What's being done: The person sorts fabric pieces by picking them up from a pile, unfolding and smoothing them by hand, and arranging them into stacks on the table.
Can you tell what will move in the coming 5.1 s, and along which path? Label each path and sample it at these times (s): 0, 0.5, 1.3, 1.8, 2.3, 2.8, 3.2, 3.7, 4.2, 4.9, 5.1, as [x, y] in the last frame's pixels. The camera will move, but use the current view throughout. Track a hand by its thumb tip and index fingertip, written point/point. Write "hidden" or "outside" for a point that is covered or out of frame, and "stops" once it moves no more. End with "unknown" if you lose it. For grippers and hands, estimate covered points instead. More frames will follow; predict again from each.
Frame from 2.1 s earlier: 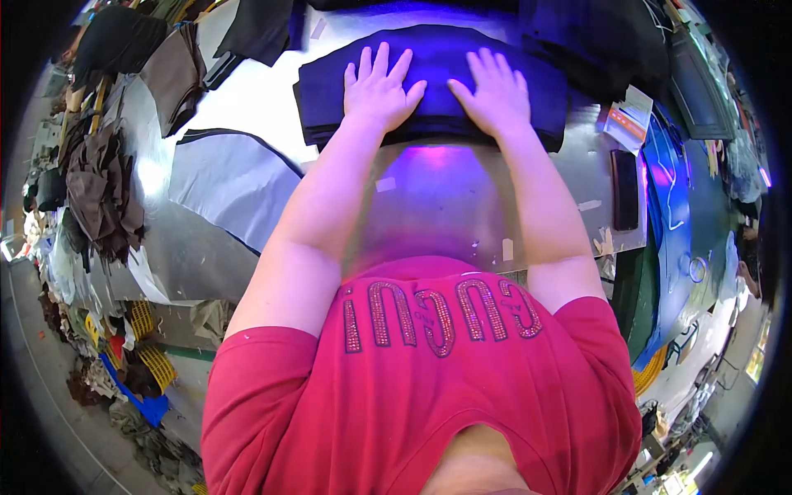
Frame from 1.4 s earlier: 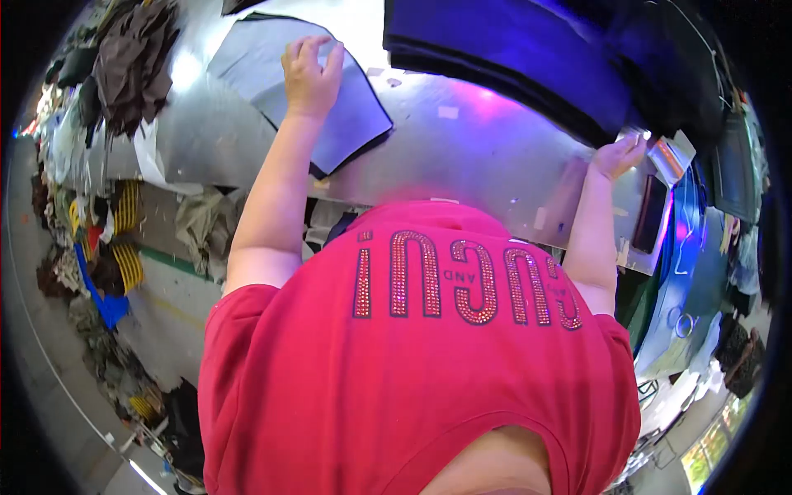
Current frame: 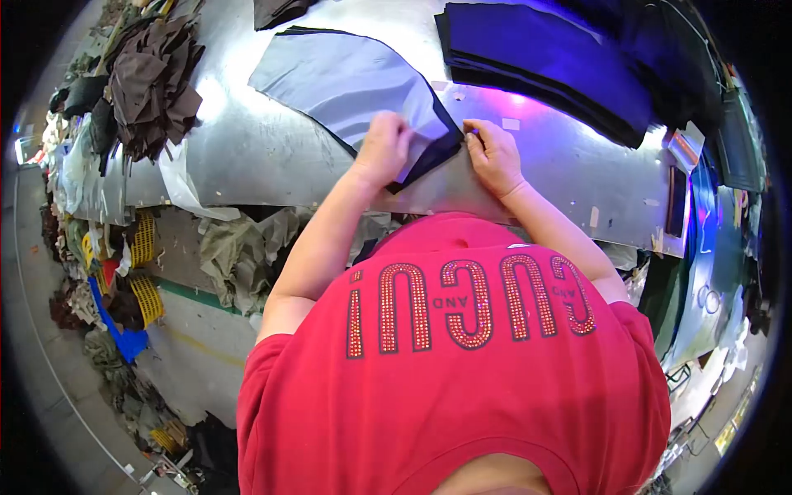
translucent white paper sheet: [353, 87] [227, 218] hidden hidden hidden hidden hidden hidden hidden hidden hidden
bunch of black fabric panels: [433, 155] [433, 155] [355, 92] [356, 93] [360, 93] [359, 95] [353, 86] [346, 92] [343, 85] [351, 89] [351, 87]
left hand: [411, 131]/[406, 126] [220, 265]/[213, 267] [368, 111]/[376, 106] [353, 111]/[363, 102] [364, 117]/[356, 90] [376, 122]/[374, 91] [410, 139]/[414, 123] [322, 110]/[344, 105] [341, 109]/[343, 112] [360, 119]/[357, 124] [347, 113]/[350, 119]
right hand: [472, 136]/[471, 126] [444, 126]/[456, 118] [446, 120]/[439, 123] [459, 139]/[462, 127] [454, 148]/[458, 135] [445, 152]/[456, 135] [427, 136]/[426, 133] [430, 131]/[423, 129] [397, 130]/[398, 135] [383, 139]/[394, 138] [387, 134]/[388, 142]

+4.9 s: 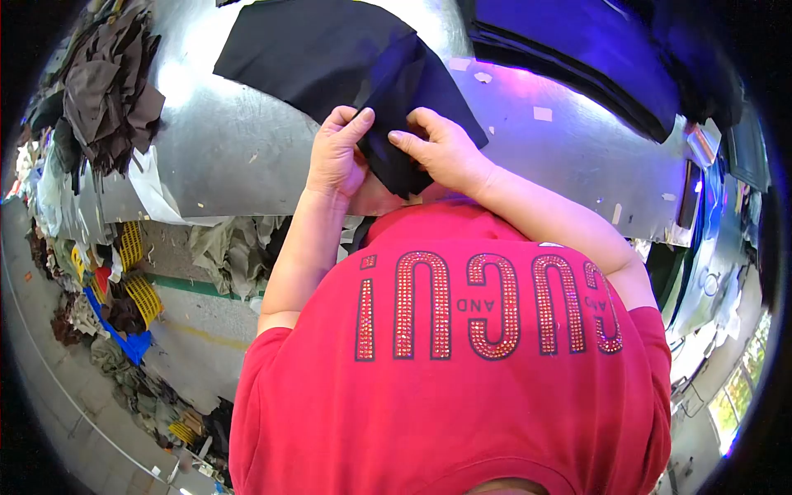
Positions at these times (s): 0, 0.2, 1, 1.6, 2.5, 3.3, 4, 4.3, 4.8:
bunch of black fabric panels: [349, 72] [350, 70] [344, 67] [327, 66] [339, 70] [348, 77] [309, 79] [293, 92] [310, 66]
left hand: [365, 111]/[361, 117] [347, 105]/[352, 114] [331, 99]/[368, 92] [416, 132]/[399, 111] [390, 141]/[352, 99] [335, 115]/[325, 101] [386, 136]/[397, 118] [420, 147]/[401, 120] [388, 105]/[379, 111]
right hand: [396, 136]/[408, 131] [401, 130]/[402, 138] [414, 129]/[409, 144] [418, 121]/[409, 120] [399, 133]/[401, 142] [458, 150]/[457, 170] [452, 143]/[448, 132] [403, 124]/[409, 121] [422, 150]/[410, 136]

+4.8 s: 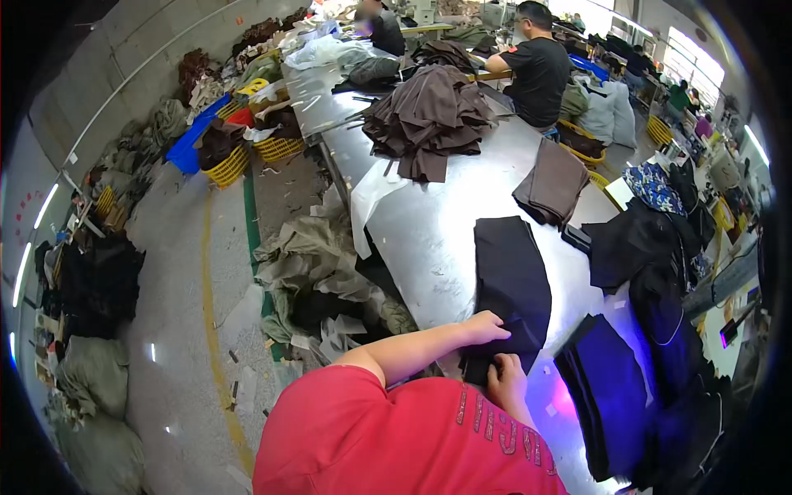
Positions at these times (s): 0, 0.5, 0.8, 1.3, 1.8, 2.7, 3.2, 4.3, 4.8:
bunch of black fabric panels: [511, 285] [512, 285] [512, 283] [514, 287] [513, 286] [501, 284] [513, 289] [506, 306] [510, 318]
left hand: [511, 335]/[502, 333] [510, 331]/[497, 336] [511, 329]/[495, 334] [513, 325]/[498, 335] [513, 323]/[499, 334] [500, 346]/[510, 322] [501, 338]/[502, 311] [485, 292]/[489, 291] [498, 294]/[506, 281]
right hand: [495, 366]/[500, 356] [481, 348]/[476, 340] [509, 349]/[499, 351] [510, 347]/[498, 351] [510, 347]/[499, 352] [509, 344]/[500, 350] [504, 344]/[498, 352] [533, 359]/[529, 352] [517, 387]/[521, 389]

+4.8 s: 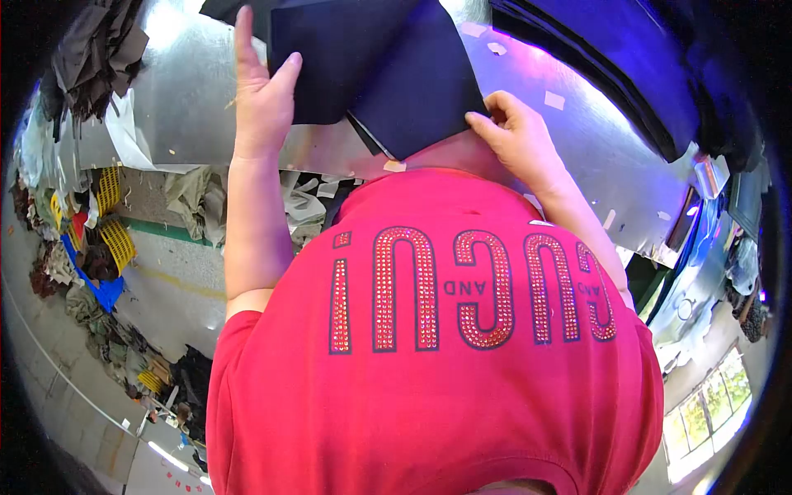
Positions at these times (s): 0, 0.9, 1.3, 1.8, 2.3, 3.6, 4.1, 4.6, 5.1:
bunch of black fabric panels: [353, 43] [344, 41] [345, 38] [344, 31] [348, 20] [336, 14] [344, 18] [348, 23] [353, 24]
left hand: [288, 46]/[280, 18] [344, 59]/[352, 57] [343, 57]/[351, 54] [305, 54]/[336, 50] [302, 54]/[338, 49] [346, 67]/[359, 66] [370, 77]/[370, 78] [345, 61]/[352, 61] [338, 60]/[354, 57]
right hand: [477, 113]/[485, 108] [456, 64]/[440, 68] [439, 93]/[425, 90] [475, 96]/[487, 73] [472, 99]/[487, 92] [415, 108]/[441, 86] [404, 102]/[423, 111] [436, 112]/[439, 133] [462, 118]/[454, 140]

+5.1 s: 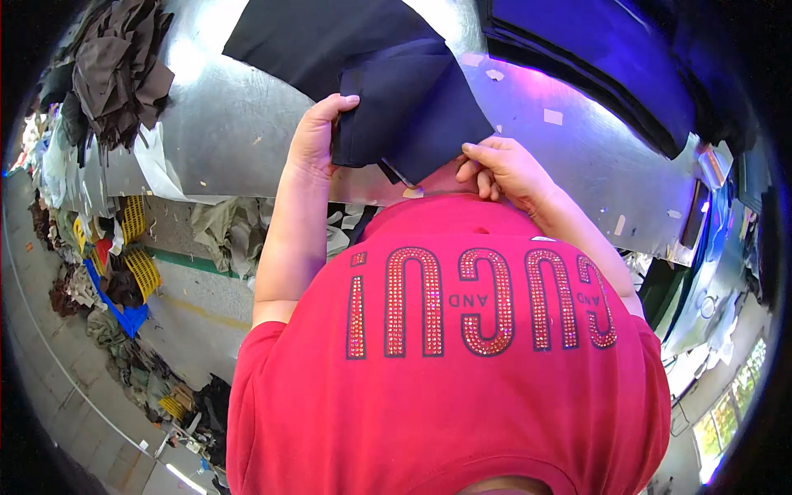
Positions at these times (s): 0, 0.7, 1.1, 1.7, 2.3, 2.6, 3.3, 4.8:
bunch of black fabric panels: [365, 64] [358, 56] [360, 59] [351, 58] [338, 49] [337, 47] [138, 47] [663, 45]
translucent white paper sheet: [395, 169] [395, 169] [395, 169] [421, 140] [413, 133] [428, 124] [355, 58] [355, 58]
left hand: [355, 99]/[369, 94] [404, 110]/[400, 104] [370, 94]/[376, 87] [410, 119]/[403, 95] [400, 102]/[398, 90] [351, 83]/[363, 84] unknown
right hand: [470, 144]/[464, 165] [456, 134]/[455, 107] [475, 137]/[488, 127] [425, 98]/[429, 88] [418, 108]/[415, 109] [450, 143]/[451, 136] [411, 120]/[406, 97] [730, 123]/[722, 99]

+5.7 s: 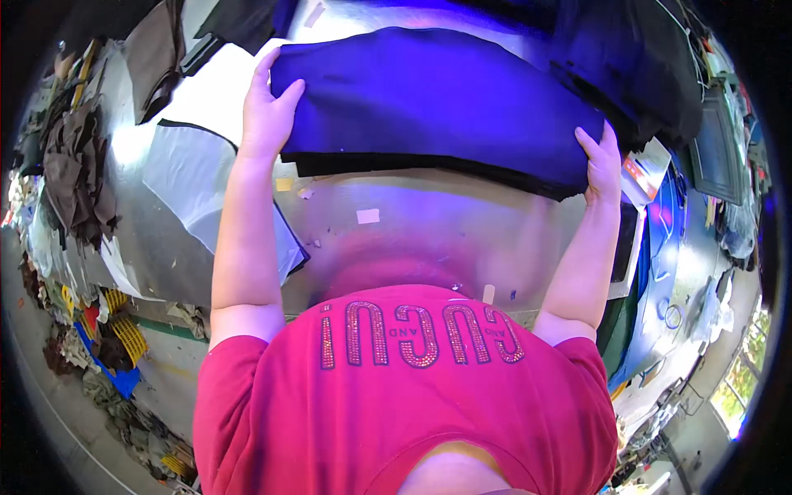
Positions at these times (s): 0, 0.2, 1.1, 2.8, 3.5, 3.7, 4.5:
translucent white paper sheet: [200, 186] [200, 186] [200, 186] [200, 186] [207, 192] [181, 215] hidden
left hand: [301, 80]/[277, 47] [354, 101]/[359, 54] [410, 117]/[395, 68] outside [261, 242]/[254, 238] [173, 277]/[176, 271] [289, 323]/[279, 290]
right hand: [582, 125]/[590, 108] [560, 121]/[600, 99] [451, 101]/[462, 61] unknown

